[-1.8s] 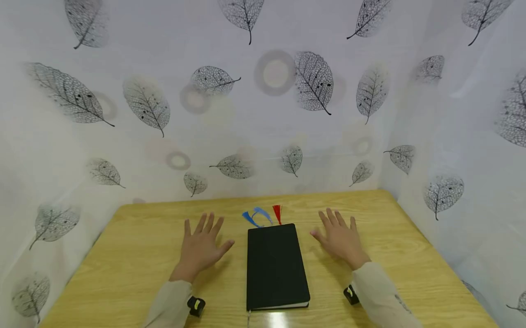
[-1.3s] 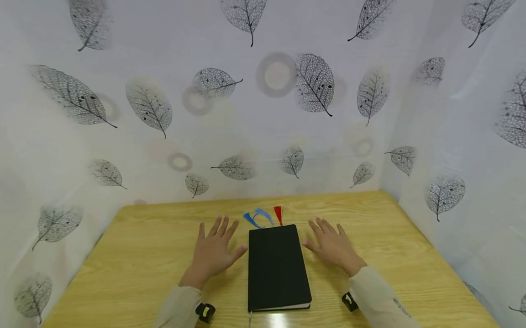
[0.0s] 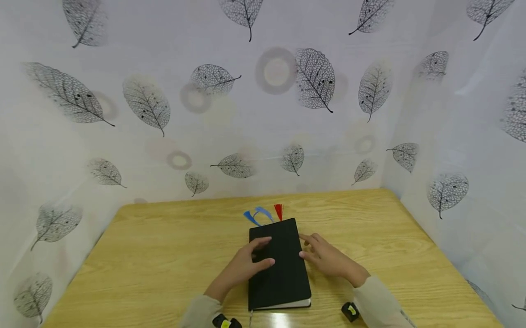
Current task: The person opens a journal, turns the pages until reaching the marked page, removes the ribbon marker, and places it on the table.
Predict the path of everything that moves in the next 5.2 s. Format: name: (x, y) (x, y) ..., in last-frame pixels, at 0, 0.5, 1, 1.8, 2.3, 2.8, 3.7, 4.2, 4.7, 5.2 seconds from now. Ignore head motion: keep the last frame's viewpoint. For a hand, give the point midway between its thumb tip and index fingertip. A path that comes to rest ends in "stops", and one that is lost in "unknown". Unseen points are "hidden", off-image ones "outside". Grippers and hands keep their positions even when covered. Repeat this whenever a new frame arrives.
black hardcover journal: (278, 264) (277, 262) (276, 261) (275, 262) (270, 261) (260, 261) (251, 262) stops
left hand: (273, 249) (279, 244) (278, 239) (263, 239) (241, 240) (217, 244) (216, 253) (216, 265) (214, 275) (214, 272)
right hand: (298, 244) (292, 241) (278, 241) (262, 249) (247, 263) (241, 270) (236, 272) (248, 269) (273, 257) (284, 249)

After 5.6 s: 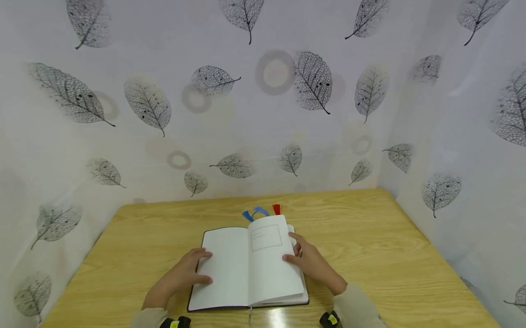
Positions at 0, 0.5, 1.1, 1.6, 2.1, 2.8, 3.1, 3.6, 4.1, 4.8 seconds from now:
left hand: (212, 270) (212, 269) (206, 266) (199, 259) (195, 258) (193, 257) (188, 249) (206, 254) (216, 264) (217, 270)
right hand: (285, 245) (284, 241) (276, 240) (261, 242) (238, 259) (236, 263) (234, 265) (234, 268) (234, 268) (248, 264)

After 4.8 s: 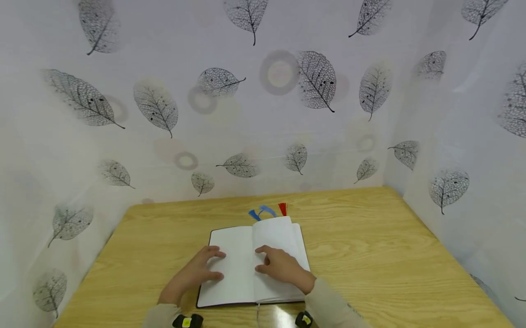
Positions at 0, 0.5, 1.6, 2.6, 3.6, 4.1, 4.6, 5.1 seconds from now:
right hand: (254, 262) (279, 246) (290, 239) (275, 235) (240, 259) (237, 265) stops

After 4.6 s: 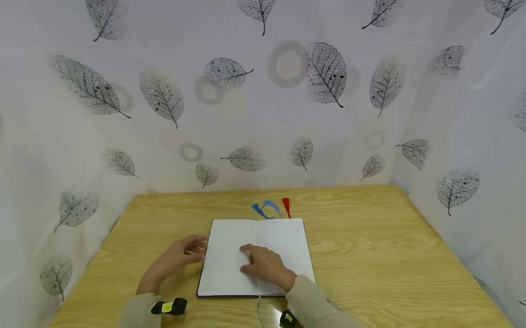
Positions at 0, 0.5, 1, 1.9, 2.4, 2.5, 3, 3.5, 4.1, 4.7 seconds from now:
left hand: (206, 247) (222, 254) (224, 258) stops
right hand: (239, 261) (239, 261) (239, 261) (286, 224) (291, 223) (292, 224) (293, 223) (296, 224) (296, 228) (295, 230)

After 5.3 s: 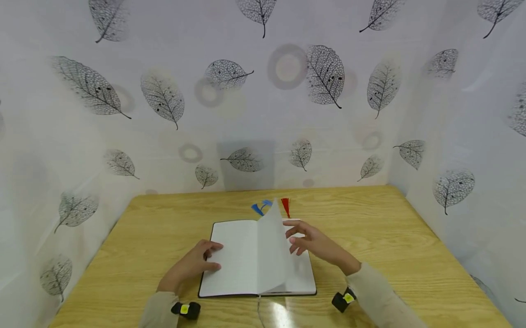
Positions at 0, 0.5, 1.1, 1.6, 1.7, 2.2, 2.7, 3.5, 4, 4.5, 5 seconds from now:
left hand: (221, 259) (213, 255) (207, 250) (206, 249) (206, 249) (207, 241) (224, 251) (229, 258) stops
right hand: (286, 232) (268, 239) (254, 251) (249, 256) (248, 257) (247, 259) (246, 260) (247, 259) (272, 234) (289, 221) (290, 223)

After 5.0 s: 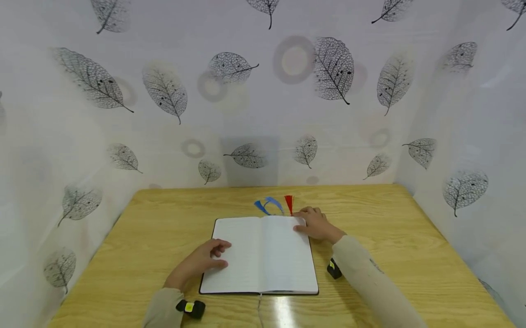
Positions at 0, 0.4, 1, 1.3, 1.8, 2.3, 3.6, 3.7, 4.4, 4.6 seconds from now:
left hand: (229, 255) (229, 255) (229, 255) (229, 256) (228, 255) (221, 255) (207, 248) (207, 248) (204, 245) (203, 244)
right hand: (293, 222) (296, 221) (299, 221) (300, 221) (299, 219) (291, 216) (253, 247) (251, 249) (246, 255) (245, 256)

